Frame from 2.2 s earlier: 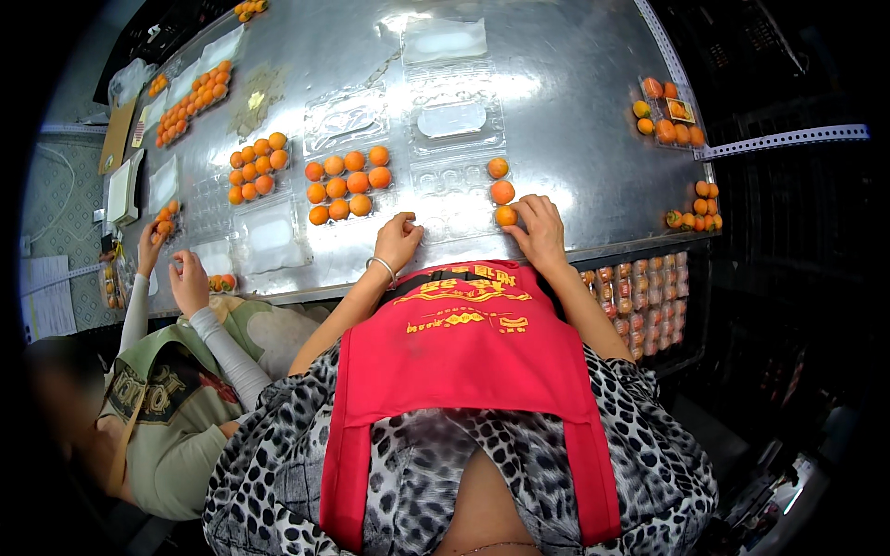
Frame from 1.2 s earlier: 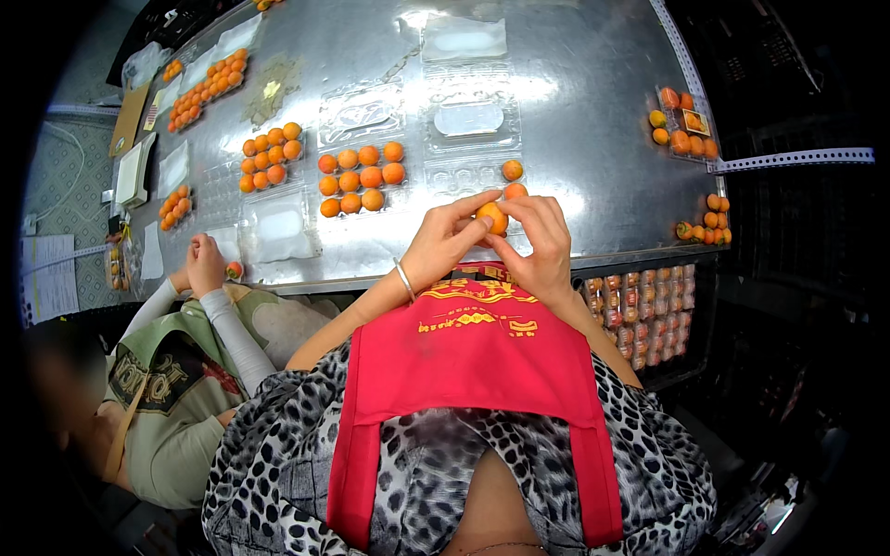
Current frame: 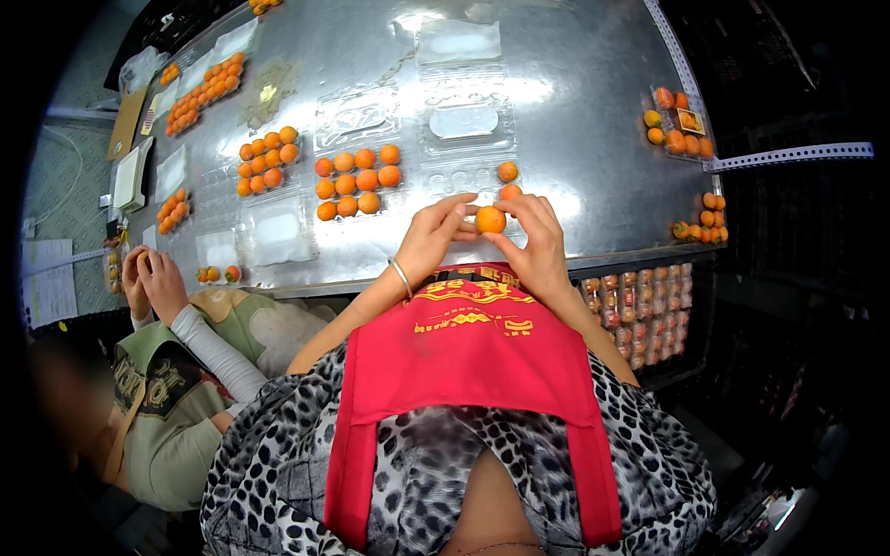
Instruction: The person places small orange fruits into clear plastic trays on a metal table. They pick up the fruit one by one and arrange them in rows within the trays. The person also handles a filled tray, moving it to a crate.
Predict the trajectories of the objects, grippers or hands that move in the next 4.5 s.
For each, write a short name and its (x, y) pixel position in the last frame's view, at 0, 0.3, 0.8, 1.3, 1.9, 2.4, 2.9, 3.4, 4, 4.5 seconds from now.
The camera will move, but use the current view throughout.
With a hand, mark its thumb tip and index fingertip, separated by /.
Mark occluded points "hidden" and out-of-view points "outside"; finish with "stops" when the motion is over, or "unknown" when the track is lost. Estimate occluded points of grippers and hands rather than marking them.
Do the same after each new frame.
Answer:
small orange fruit: (489, 220) (519, 219) (516, 220) (572, 211) (626, 197) stops
clear plastic clamshell tray: (467, 163) (467, 163) (467, 163) (541, 158) (597, 150) stops
labelled clear clamshell of fruit: hidden hidden hidden hidden hidden hidden (615, 356) (615, 356) (616, 353) (604, 324)
left hand: (464, 206)/(476, 198) (431, 202)/(436, 196) (432, 221)/(423, 206) (493, 196)/(485, 179) (555, 173)/(547, 158) (424, 108)/(442, 118) (433, 91)/(446, 102) (507, 154)/(509, 162) (544, 326)/(579, 324) (556, 331)/(576, 328)
right hand: (494, 234)/(502, 207) (519, 231)/(525, 210) (519, 233)/(525, 208) (553, 269)/(567, 254) (570, 331)/(584, 326) (576, 328)/(580, 326) (593, 354)/(606, 353) (593, 346)/(604, 340) (613, 359)/(626, 355) (611, 346)/(615, 343)

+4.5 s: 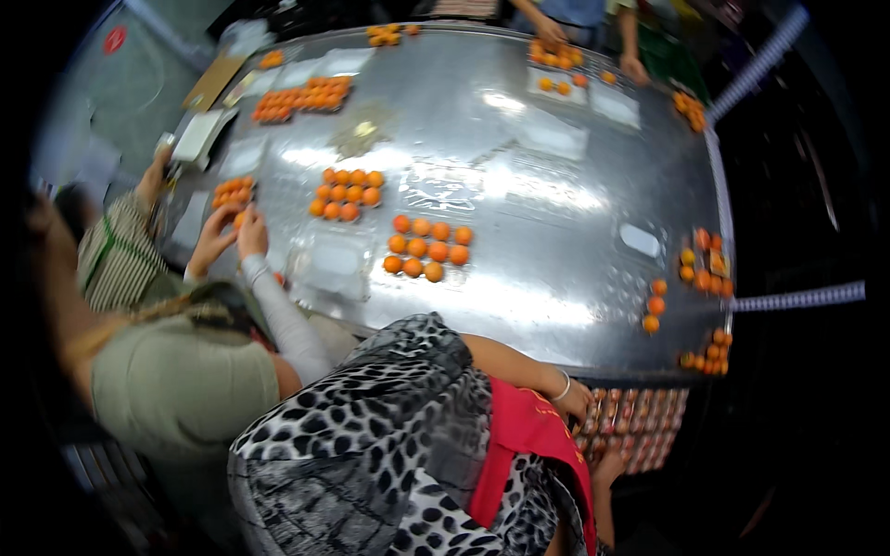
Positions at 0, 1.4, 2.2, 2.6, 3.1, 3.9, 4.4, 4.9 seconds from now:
labelled clear clamshell of fruit: (601, 431) (546, 300) (539, 280) stops
left hand: (558, 428)/(576, 429) (532, 299)/(538, 294) (507, 287)/(489, 276) (500, 283)/(487, 279) (512, 296)/(501, 289) (512, 305)/(513, 298) (528, 318)/(524, 311) (515, 315)/(505, 301)
right hand: (599, 453)/(604, 451) (564, 324)/(588, 316) (576, 305)/(584, 292) (569, 312)/(576, 300) (555, 323)/(562, 313) (543, 323)/(543, 321) (541, 324)/(541, 322) (560, 311)/(559, 311)

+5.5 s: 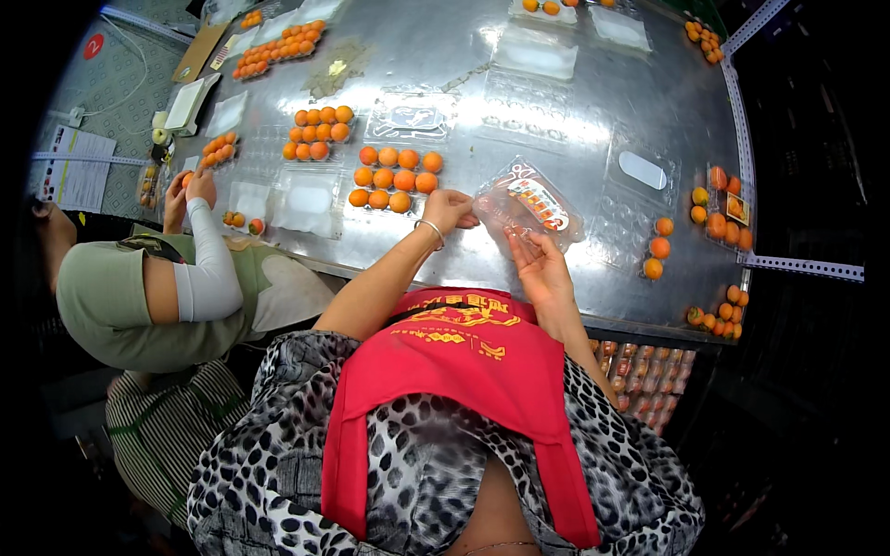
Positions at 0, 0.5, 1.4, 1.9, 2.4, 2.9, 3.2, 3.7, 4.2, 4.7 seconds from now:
white foam sheet: (523, 215) (517, 220) (520, 204) (523, 124) (532, 128) (532, 147) stops
left hand: (470, 204)/(473, 204) (465, 228)/(466, 232) (465, 216)/(460, 210) (471, 115)/(475, 108) (490, 169)/(498, 152) (481, 228)/(486, 220) (487, 232)/(493, 227) (518, 225)/(528, 264) (524, 244)/(528, 270) (522, 241)/(534, 275)
right hand: (533, 234)/(528, 226) (600, 172)/(575, 164) (559, 211)/(567, 208) (570, 159)/(571, 149) (581, 167)/(575, 152) (541, 261)/(556, 240) (541, 256)/(554, 236) (540, 264)/(540, 247) (537, 265)/(535, 247) (536, 270)/(533, 248)

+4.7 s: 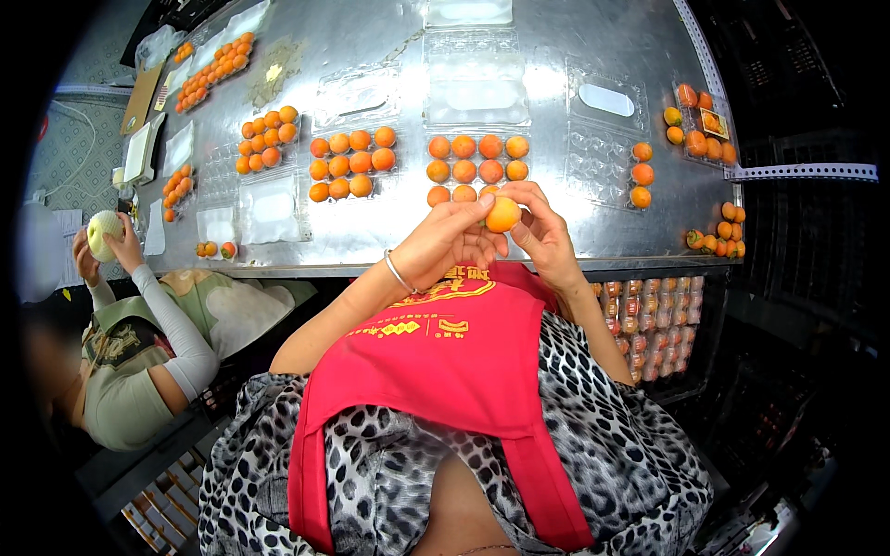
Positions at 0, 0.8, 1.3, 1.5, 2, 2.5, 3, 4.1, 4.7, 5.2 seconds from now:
small yellow-orange fruit: (501, 213) (502, 204) (501, 201) (499, 200) (497, 204) (501, 204) (486, 195) (482, 203) (633, 141) (626, 146)
left hand: (485, 194)/(506, 227) (499, 231)/(499, 182) (493, 216)/(493, 185) (494, 222)/(488, 180) (481, 196)/(486, 200) (489, 206)/(497, 190) (463, 186)/(481, 204) (451, 183)/(467, 210) (453, 186)/(469, 194) (449, 183)/(466, 196)
right hand: (507, 221)/(499, 199) (508, 212)/(500, 202) (511, 213)/(509, 186) (513, 211)/(505, 192) (511, 202)/(497, 191) (519, 189)/(497, 205) (521, 190)/(506, 187) (474, 223)/(482, 190) (624, 155)/(636, 140) (624, 161)/(624, 138)

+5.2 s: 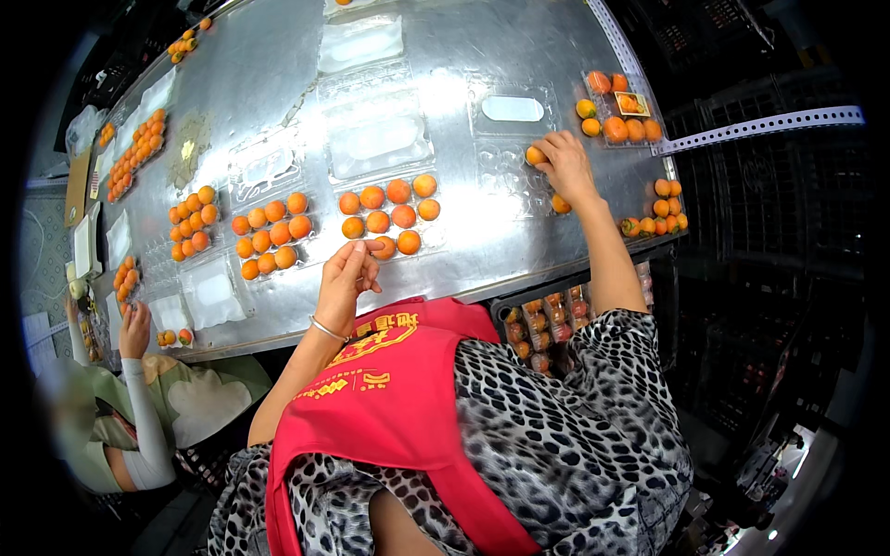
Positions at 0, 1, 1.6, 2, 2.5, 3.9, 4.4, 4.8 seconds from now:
small yellow-orange fruit: (535, 154) (496, 128) stops
small yellow fruit with green calyx: (428, 210) (428, 210) (424, 209) (419, 216) (403, 253) (401, 262) (401, 269) (407, 273)
left hand: (361, 243)/(380, 250) (360, 247)/(380, 253) (374, 246)/(393, 250) (377, 243)/(382, 219) (391, 254)/(403, 233) (396, 266)/(393, 249) (393, 273)/(399, 264) (403, 285)/(417, 271)
right hand: (539, 167)/(535, 144) (455, 195)/(453, 162) (435, 219)/(432, 196) (422, 225)/(428, 205) (411, 265)/(408, 226) (414, 271)/(410, 228) (419, 275)/(410, 229) (428, 266)/(414, 228)

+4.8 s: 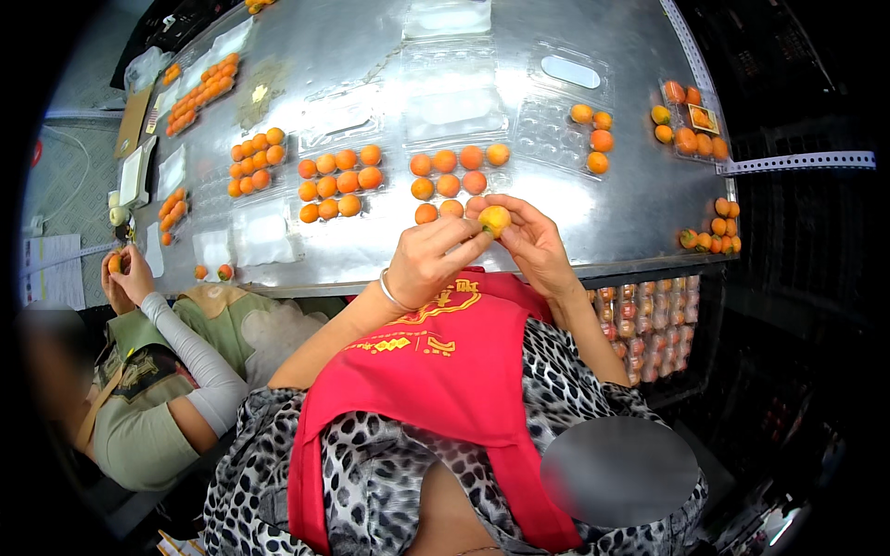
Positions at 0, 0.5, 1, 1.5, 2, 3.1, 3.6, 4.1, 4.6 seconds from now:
small yellow fruit with green calyx: (494, 220) (681, 241) (667, 247) stops
small yellow-orange fruit: (496, 154) (496, 154) (494, 152) (480, 182) (463, 213) (468, 200) (462, 207) (462, 205) (452, 211)
left hand: (470, 246)/(488, 233) (436, 209)/(434, 175) (440, 214)/(431, 173) (442, 184)/(469, 195) (457, 199)/(473, 213) (444, 218)/(452, 185) (450, 205)/(464, 199) (435, 198)/(464, 199) (458, 214)/(467, 202)
right hand: (499, 231)/(489, 193) (655, 212)/(676, 197) (502, 167)/(502, 143) (488, 198)/(485, 177) (479, 232)/(474, 192) (468, 221)/(475, 193) (469, 219)/(481, 188) (468, 220)/(481, 189) (466, 226)/(471, 194)

